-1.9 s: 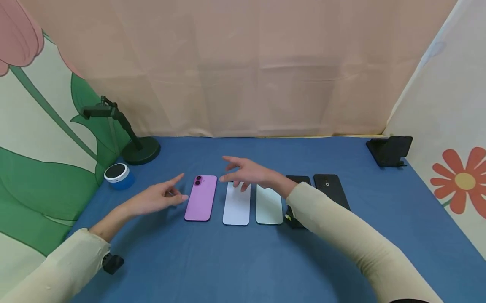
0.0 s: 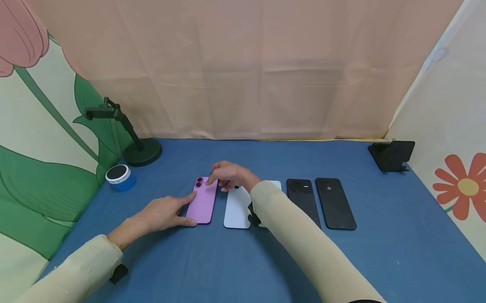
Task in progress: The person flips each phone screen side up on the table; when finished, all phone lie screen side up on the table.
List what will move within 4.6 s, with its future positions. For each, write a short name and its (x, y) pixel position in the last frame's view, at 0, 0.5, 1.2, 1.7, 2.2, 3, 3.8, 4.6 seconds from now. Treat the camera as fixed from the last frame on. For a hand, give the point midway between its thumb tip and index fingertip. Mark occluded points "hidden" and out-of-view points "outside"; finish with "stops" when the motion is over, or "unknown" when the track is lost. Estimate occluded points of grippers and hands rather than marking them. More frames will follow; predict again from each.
pink phone: (202, 200) (202, 200) (202, 199) (202, 199) (202, 199) (204, 196) (204, 193) (195, 189)
left hand: (194, 208) (193, 209) (193, 208) (193, 208) (193, 208) (208, 211) (202, 205) (185, 189)
right hand: (205, 177) (205, 177) (203, 182) (205, 183) (206, 183) (207, 182) (205, 176) (204, 165)

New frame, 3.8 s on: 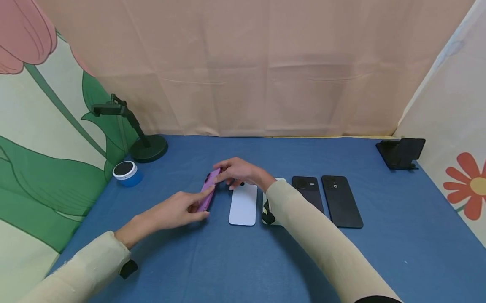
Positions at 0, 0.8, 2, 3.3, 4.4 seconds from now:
pink phone: (209, 190) (201, 186) (209, 180) (206, 194) (206, 197)
left hand: (207, 202) (191, 186) (198, 188) (194, 200) (195, 205)
right hand: (210, 173) (209, 163) (213, 164) (211, 180) (210, 182)

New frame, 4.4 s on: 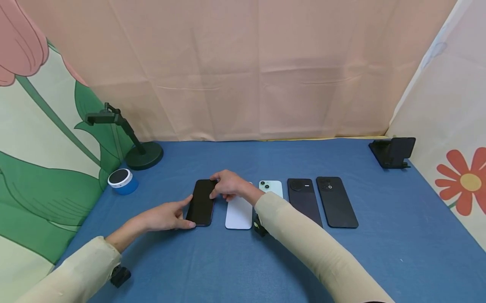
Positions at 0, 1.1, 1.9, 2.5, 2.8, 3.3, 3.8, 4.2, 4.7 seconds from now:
left hand: (191, 210) (192, 212) (199, 198) (226, 206) (229, 212) stops
right hand: (206, 186) (206, 187) (217, 176) (240, 180) (240, 181) (239, 181) (239, 182) (238, 182) (237, 186)

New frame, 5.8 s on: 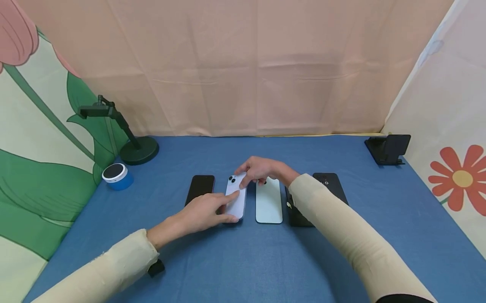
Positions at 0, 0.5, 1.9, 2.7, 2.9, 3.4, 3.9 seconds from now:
pale lavender-blue phone: (236, 197) (235, 195) (225, 190) (229, 187) (228, 184) (231, 180) (233, 184)
left hand: (235, 208) (240, 206) (216, 191) (215, 189) (215, 187) (218, 185) (221, 189)
right hand: (233, 182) (232, 181) (242, 166) (237, 172) (237, 169) (236, 165) (236, 170)

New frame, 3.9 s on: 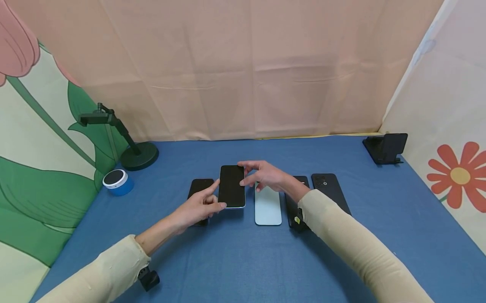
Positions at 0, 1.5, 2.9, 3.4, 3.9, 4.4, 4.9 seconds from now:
pale lavender-blue phone: (232, 186) (231, 199) stops
left hand: (220, 191) (220, 204) (223, 207) (224, 212) (224, 212) (224, 211) (246, 204)
right hand: (235, 173) (233, 185) (234, 186) (234, 185) (234, 185) (233, 183) (251, 176)

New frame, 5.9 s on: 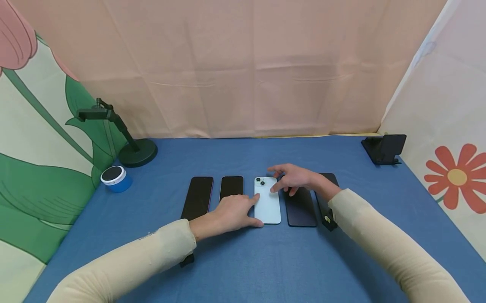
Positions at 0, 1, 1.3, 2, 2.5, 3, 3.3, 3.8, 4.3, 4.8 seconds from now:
mint green phone: (267, 200) (266, 200) (266, 199) (266, 199) (266, 198) (266, 195) (265, 193) (263, 191) (259, 191) (256, 188)
left hand: (259, 210) (257, 210) (257, 210) (257, 210) (257, 208) (272, 208) (273, 205) (269, 201) (254, 190) (244, 187)
right hand: (265, 179) (263, 178) (263, 181) (263, 183) (263, 182) (262, 181) (261, 181) (260, 174) (264, 163) (265, 165)

